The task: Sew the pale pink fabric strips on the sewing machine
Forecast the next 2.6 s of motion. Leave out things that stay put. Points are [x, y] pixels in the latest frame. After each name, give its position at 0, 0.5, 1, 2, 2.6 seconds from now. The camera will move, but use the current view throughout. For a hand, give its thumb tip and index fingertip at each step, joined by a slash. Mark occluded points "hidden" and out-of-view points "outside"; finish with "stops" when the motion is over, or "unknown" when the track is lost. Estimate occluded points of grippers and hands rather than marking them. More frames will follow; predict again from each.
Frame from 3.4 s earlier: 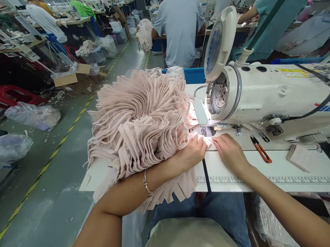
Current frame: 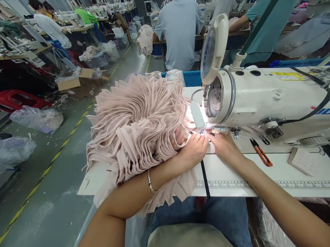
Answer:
left hand: [202, 143]/[204, 141] [198, 138]/[198, 140] [201, 142]/[202, 144] [196, 142]/[200, 144] [194, 141]/[200, 142]
right hand: [216, 139]/[204, 134] [218, 141]/[204, 139] [211, 144]/[205, 140] [216, 144]/[205, 144] [217, 143]/[205, 142]

